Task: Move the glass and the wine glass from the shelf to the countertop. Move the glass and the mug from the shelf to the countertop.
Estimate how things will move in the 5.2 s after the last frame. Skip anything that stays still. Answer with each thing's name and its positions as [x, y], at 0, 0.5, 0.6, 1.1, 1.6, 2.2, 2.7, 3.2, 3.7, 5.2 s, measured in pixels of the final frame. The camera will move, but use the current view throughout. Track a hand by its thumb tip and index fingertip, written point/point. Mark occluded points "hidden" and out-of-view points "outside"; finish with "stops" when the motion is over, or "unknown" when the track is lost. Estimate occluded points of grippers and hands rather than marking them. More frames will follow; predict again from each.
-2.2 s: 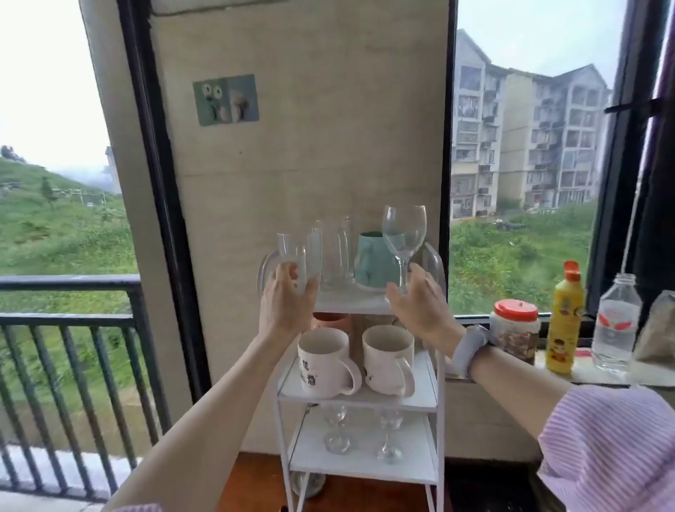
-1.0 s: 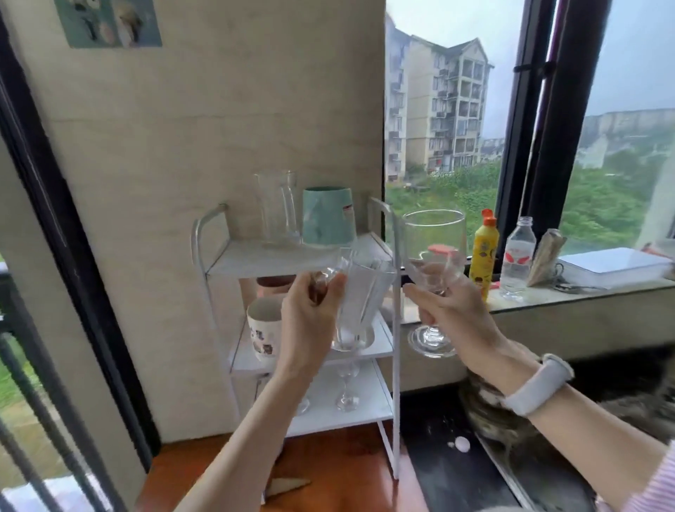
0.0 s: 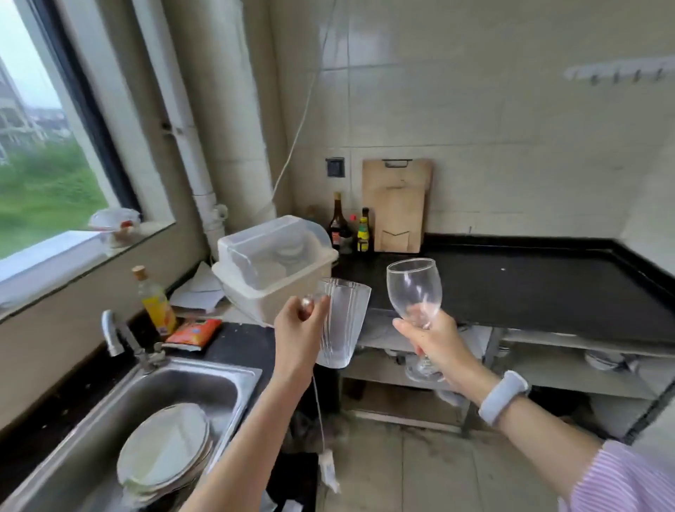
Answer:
ribbed clear glass mug: [340, 322] [425, 267] [429, 260] [445, 246] [450, 234] [445, 233] stops
clear wine glass: [416, 303] [473, 260] [474, 252] [480, 237] [477, 234] [474, 234] [474, 235] [469, 232] stops
left hand: [322, 295]/[310, 316] [419, 252]/[410, 261] [426, 244]/[421, 254] [444, 234]/[445, 240] [450, 232]/[455, 233] [448, 238]/[450, 237] [452, 242]/[451, 242] [451, 244]/[448, 243] [418, 238]/[412, 234] unknown
right hand: [391, 320]/[400, 313] [459, 273]/[463, 271] [461, 263]/[464, 261] [470, 246]/[473, 245] [468, 242]/[472, 243] [465, 240]/[468, 239] [469, 246]/[469, 250] [465, 245]/[465, 244] [433, 236]/[430, 236] unknown

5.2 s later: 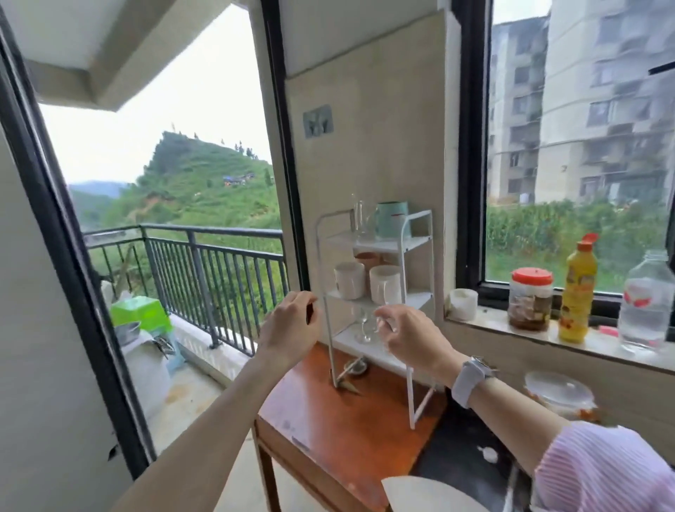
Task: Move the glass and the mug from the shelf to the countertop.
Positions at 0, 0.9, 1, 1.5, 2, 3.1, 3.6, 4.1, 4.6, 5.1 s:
tall smooth glass mug: [364, 216] [364, 216] [364, 216] [365, 218] [352, 217] [490, 455] hidden hidden hidden hidden
teal mug: [391, 220] [391, 220] [391, 220] [392, 222] [393, 226] outside hidden hidden hidden hidden
left hand: [317, 308]/[316, 301] [358, 215]/[363, 210] [360, 214]/[363, 208] [354, 206]/[349, 212] [349, 209]/[332, 218] [492, 455]/[440, 449] unknown
right hand: [384, 322]/[378, 322] [374, 226]/[369, 221] [372, 223]/[370, 219] [380, 220]/[377, 221] [387, 212]/[391, 220] outside unknown

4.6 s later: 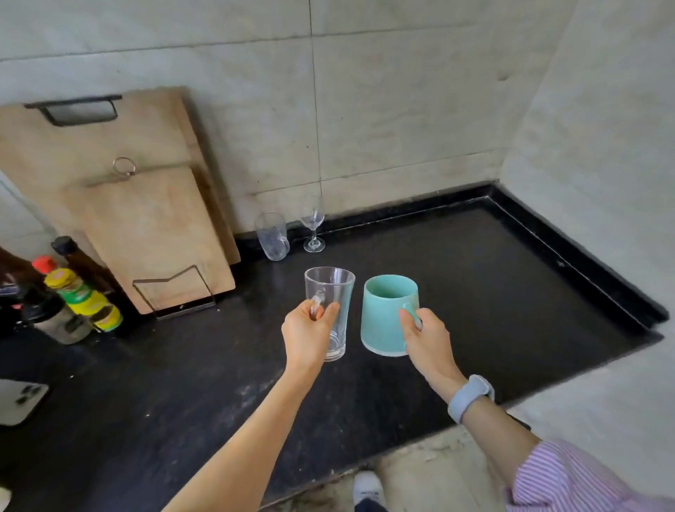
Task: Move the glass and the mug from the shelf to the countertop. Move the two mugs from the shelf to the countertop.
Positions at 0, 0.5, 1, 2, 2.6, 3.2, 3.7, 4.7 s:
tall smooth glass mug: [330, 310] [345, 238] [346, 218] stops
teal mug: [389, 315] [383, 237] [377, 223] stops
left hand: [332, 302]/[323, 322] [348, 236]/[341, 247] [350, 222]/[346, 233] [310, 249]/[298, 238] unknown
right hand: [401, 309]/[404, 325] [388, 235]/[391, 244] [384, 227]/[384, 233] [356, 228]/[355, 223] outside unknown

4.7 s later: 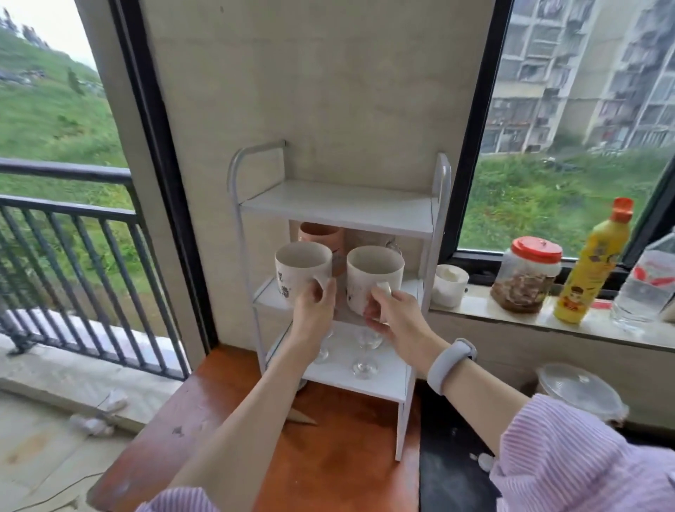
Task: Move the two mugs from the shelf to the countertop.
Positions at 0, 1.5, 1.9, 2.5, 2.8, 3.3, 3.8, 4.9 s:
white mug with dark lettering: [304, 272] outside hidden hidden hidden hidden hidden hidden
white mug with orange print: [374, 279] outside hidden hidden hidden hidden hidden hidden
left hand: [332, 275]/[337, 289] outside unknown
right hand: [370, 291]/[364, 300] outside unknown

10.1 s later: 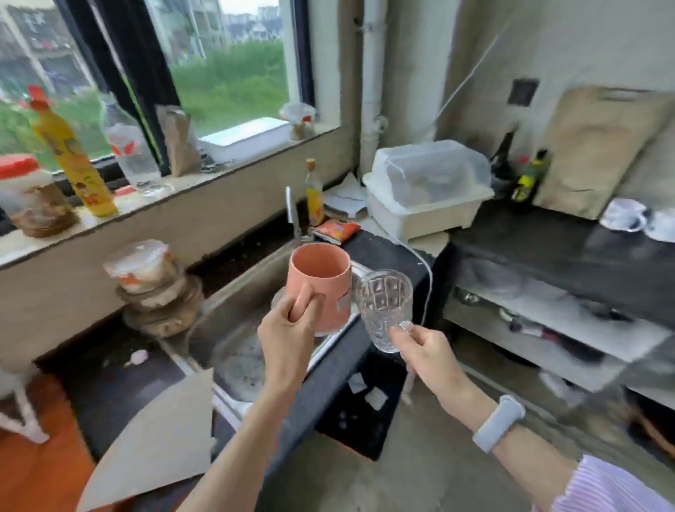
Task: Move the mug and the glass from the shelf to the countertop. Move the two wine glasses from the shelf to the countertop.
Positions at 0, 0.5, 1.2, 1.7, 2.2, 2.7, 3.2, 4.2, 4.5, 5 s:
salmon pink mug: [320, 287] [611, 263] outside outside outside outside outside hidden hidden hidden
grid-patterned glass mug: [385, 309] outside outside outside outside outside outside hidden hidden hidden
left hand: [323, 294]/[315, 319] [615, 261]/[598, 274] outside outside outside outside outside [505, 220]/[488, 212] [410, 323]/[380, 318] outside
right hand: [393, 327]/[414, 350] outside outside outside outside outside outside [539, 214]/[521, 211] [438, 289]/[414, 290] [161, 453]/[130, 462]

